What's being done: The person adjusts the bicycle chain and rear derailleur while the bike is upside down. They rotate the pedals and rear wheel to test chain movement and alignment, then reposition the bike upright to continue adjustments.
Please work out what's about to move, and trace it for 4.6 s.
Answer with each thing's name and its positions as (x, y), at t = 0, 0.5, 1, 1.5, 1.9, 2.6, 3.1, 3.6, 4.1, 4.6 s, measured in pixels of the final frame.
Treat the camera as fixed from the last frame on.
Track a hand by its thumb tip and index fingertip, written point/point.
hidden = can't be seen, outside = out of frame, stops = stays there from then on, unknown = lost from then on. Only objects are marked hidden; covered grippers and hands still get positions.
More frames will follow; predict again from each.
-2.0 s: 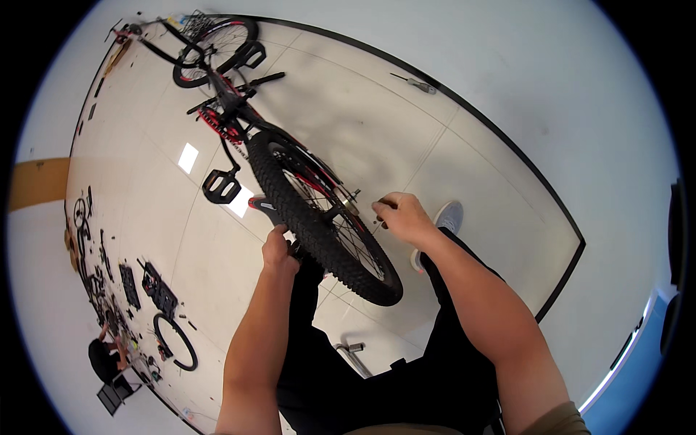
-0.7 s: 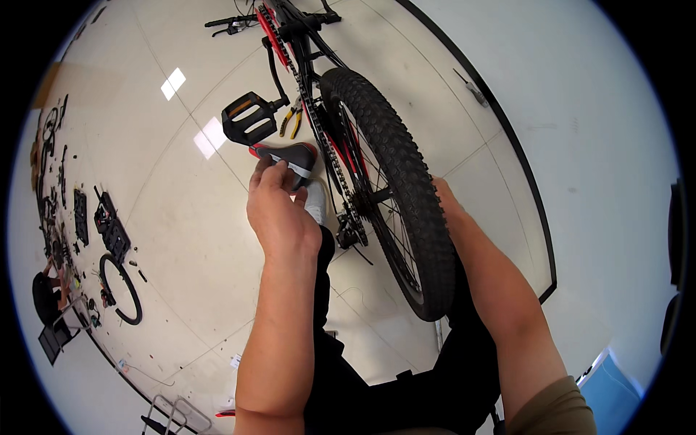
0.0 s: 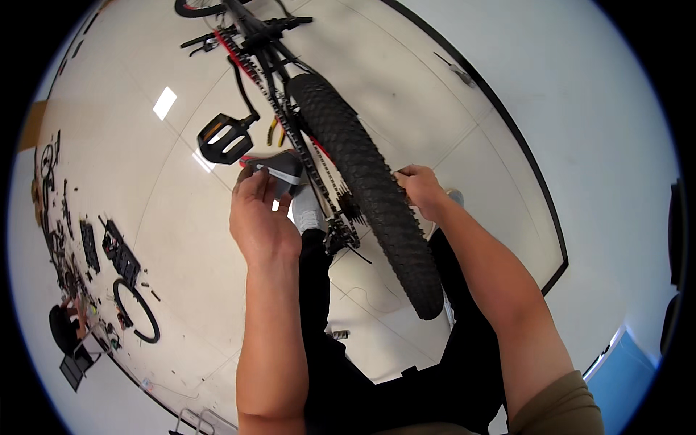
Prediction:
black and red bicycle: (313, 114) (334, 106) (321, 111) (317, 113) (302, 109) (302, 113) (289, 107) (278, 120) (280, 126) (338, 140)
left hand: (257, 175)/(252, 165) (333, 206)/(338, 215) (335, 210)/(345, 215) (334, 214)/(340, 216) (325, 219)/(328, 217) (327, 235)/(327, 218) (321, 231)/(326, 216) (297, 174)/(312, 169) (297, 154)/(313, 163) (305, 154)/(324, 162)
right hand: (395, 173)/(394, 180) (419, 168)/(408, 172) (400, 177)/(400, 175) (395, 172)/(399, 177) (391, 174)/(389, 180) (392, 173)/(390, 179) (387, 169)/(384, 174) (422, 129)/(403, 135) (337, 139)/(340, 131) (346, 139)/(344, 134)

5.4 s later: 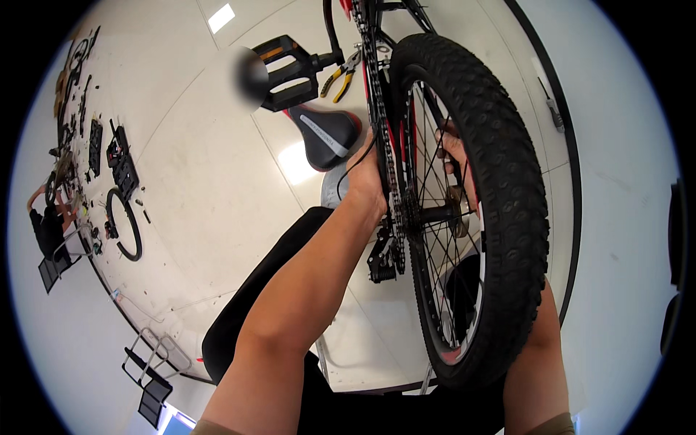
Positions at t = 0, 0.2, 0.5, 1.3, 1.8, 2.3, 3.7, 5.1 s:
black and red bicycle: (419, 120) (419, 123) (412, 118) (393, 59) (402, 61) (396, 64) (405, 60) (409, 99)
left hand: (374, 126)/(394, 140) (370, 130)/(394, 138) (370, 129)/(385, 140) (351, 214)/(363, 192) (347, 206)/(359, 180) (354, 213)/(361, 191) (357, 208)/(363, 198) (525, 359)/(543, 340)
right hand: (449, 135)/(446, 122) (442, 136)/(438, 122) (442, 134)/(438, 120) (500, 265)/(493, 245) (443, 277)/(433, 262) (438, 273)/(424, 266) (466, 264)/(450, 252) (488, 237)/(481, 229)

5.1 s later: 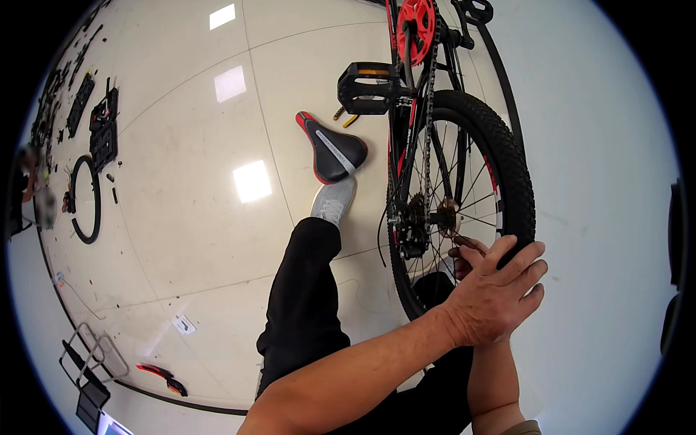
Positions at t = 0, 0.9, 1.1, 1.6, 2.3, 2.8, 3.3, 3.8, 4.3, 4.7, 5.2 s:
black and red bicycle: (437, 136) (432, 137) (439, 137) (436, 130) (434, 115) (419, 99) (412, 96) (415, 95) (414, 100) (411, 99) (388, 93)
left hand: (523, 306)/(533, 290) (521, 299)/(530, 284) (519, 300)/(531, 285) (517, 300)/(534, 284) (388, 205)/(385, 207) (374, 219)/(376, 212) (343, 224)/(353, 209) (356, 213)/(363, 212) (357, 214)/(368, 211) (370, 212)/(374, 210) (341, 191)/(346, 192)
right hand: (469, 247)/(462, 243) (472, 249)/(463, 247) (472, 250)/(464, 247) (472, 249)/(463, 247) (462, 216)/(454, 212) (446, 210)/(438, 213) (444, 207)/(439, 207) (440, 206)/(437, 207) (450, 209)/(445, 209) (511, 250)/(501, 236) (524, 237)/(517, 224)

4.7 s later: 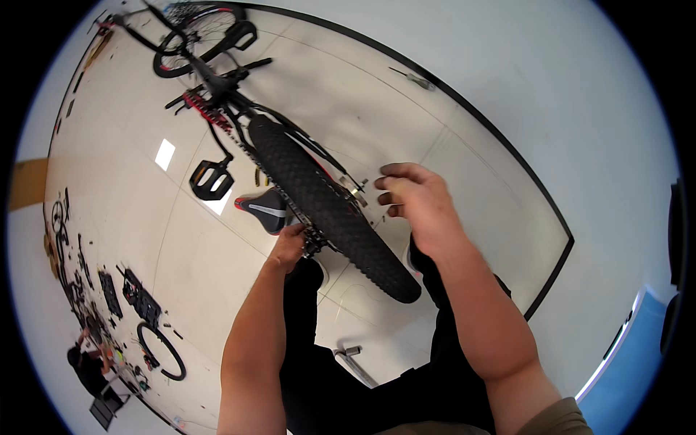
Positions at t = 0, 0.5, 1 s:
left hand: (307, 233)/(314, 228) (287, 233)/(296, 228) (290, 235)/(295, 226)
right hand: (387, 178)/(379, 172) (393, 155)/(383, 149) (409, 148)/(398, 140)

